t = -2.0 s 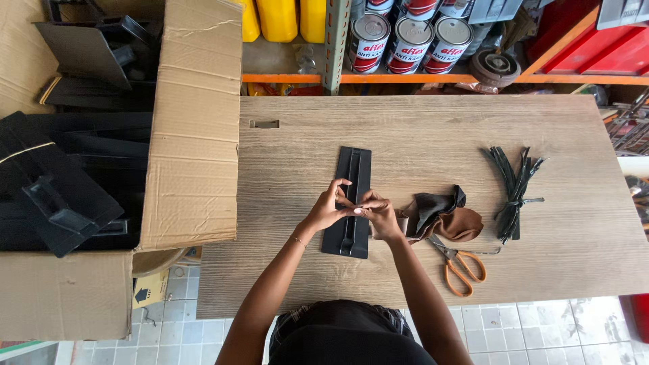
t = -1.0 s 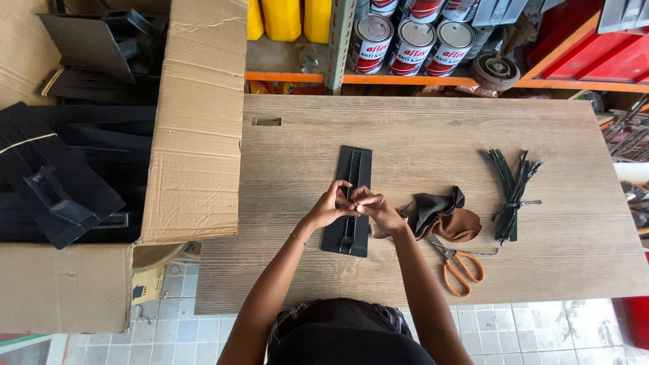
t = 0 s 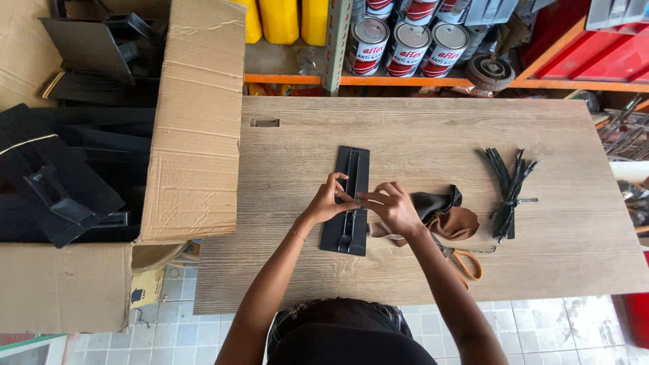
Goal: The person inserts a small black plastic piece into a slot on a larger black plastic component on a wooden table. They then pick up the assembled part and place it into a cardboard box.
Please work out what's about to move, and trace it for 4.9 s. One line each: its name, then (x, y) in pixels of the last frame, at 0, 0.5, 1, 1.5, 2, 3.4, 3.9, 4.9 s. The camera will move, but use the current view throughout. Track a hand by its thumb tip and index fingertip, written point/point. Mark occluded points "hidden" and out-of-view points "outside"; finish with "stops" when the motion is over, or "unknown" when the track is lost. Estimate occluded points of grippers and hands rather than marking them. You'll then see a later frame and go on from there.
right hand: (363, 207)/(361, 204) (360, 202)/(361, 204) (368, 192)/(367, 202) (358, 203)/(356, 200) (359, 198)/(361, 209) (362, 198)/(366, 205) (347, 211)/(357, 210) (417, 193)/(414, 191)

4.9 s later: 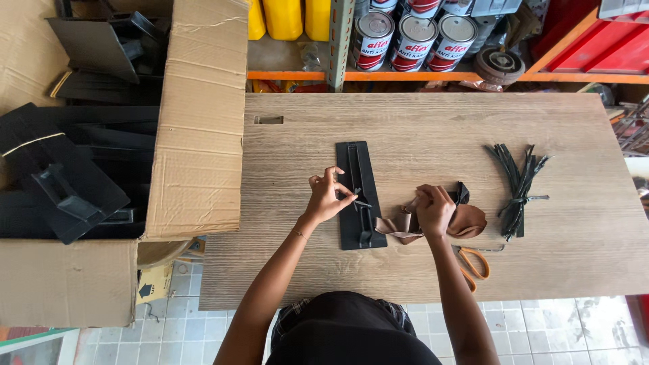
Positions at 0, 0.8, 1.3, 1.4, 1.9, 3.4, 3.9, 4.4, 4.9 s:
left hand: (353, 198)/(343, 174) (361, 202)/(358, 176) (360, 204)/(365, 184) (364, 205)/(364, 186) (365, 205)/(361, 182) (364, 204)/(368, 184) (367, 210)/(366, 183) (366, 204)/(368, 184) (360, 200)/(364, 189)
right hand: (422, 191)/(419, 189) (367, 198)/(365, 195) (367, 201)/(368, 209) (367, 201)/(366, 211) (363, 205)/(360, 202) (365, 219)/(369, 212) (378, 200)/(377, 201) (371, 205)/(370, 214) (354, 207)/(358, 206)

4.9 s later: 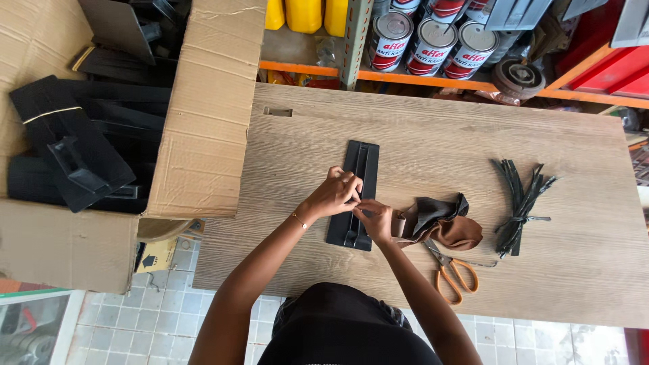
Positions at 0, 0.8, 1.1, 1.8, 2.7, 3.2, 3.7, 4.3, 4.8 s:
left hand: (355, 202)/(360, 192) (353, 207)/(351, 200) (355, 206)/(351, 199) (355, 202)/(340, 189) (356, 204)/(342, 185) (355, 208)/(342, 195) (358, 211)/(344, 195) (355, 209)/(338, 199) (355, 212)/(338, 197)
right hand: (350, 208)/(353, 207) (349, 217)/(353, 206) (361, 204)/(356, 201) (361, 197)/(374, 206) (361, 201)/(380, 204) (362, 211)/(384, 205) (364, 210)/(381, 212) (362, 208)/(378, 214) (360, 208)/(382, 209)

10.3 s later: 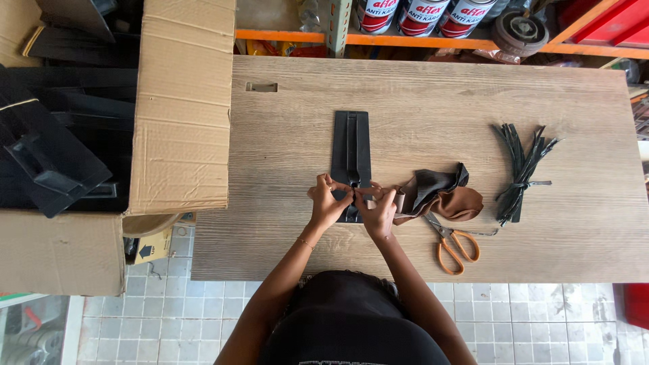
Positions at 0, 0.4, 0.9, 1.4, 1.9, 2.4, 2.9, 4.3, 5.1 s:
left hand: (351, 193)/(334, 181) (348, 194)/(329, 184) (349, 195)/(333, 187) (352, 192)/(333, 183) (354, 191)/(355, 180) (356, 189)/(355, 182) (359, 191)/(356, 181) (364, 189)/(361, 188) (362, 195)/(360, 193)
right hand: (356, 191)/(375, 197) (360, 191)/(384, 189) (355, 191)/(377, 183) (356, 191)/(369, 200) (364, 186)/(383, 189) (365, 185)/(387, 187) (356, 190)/(357, 187) (381, 169)/(373, 173) (363, 195)/(363, 183)

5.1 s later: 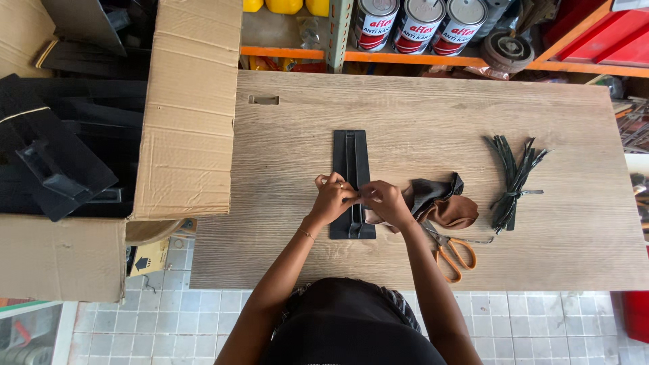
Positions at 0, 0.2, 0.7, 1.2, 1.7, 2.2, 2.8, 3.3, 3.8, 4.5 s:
black plastic trowel with handle: (352, 184) (352, 184) (349, 185) (351, 185) (352, 187) (352, 188) (352, 190) (349, 192) (348, 193) (338, 192)
small black twist tie: (360, 198) (362, 195) (360, 191) (359, 195) (359, 193) (359, 188) (362, 195) (360, 196) (354, 197) (348, 189)
left hand: (360, 201)/(358, 199) (360, 199)/(359, 198) (356, 194)/(356, 198) (355, 201)/(351, 204) (362, 199)/(358, 196) (361, 195)/(360, 194) (362, 199)/(360, 195) (358, 200)/(356, 198) (356, 200)/(354, 197) (348, 196)/(347, 195)
right hand: (361, 201)/(360, 189) (366, 193)/(366, 189) (365, 195)/(365, 191) (365, 194)/(366, 197) (363, 188)/(369, 204) (367, 194)/(362, 190) (363, 194)/(368, 198) (361, 196)/(360, 195) (356, 196)/(363, 198) (351, 192)/(349, 189)

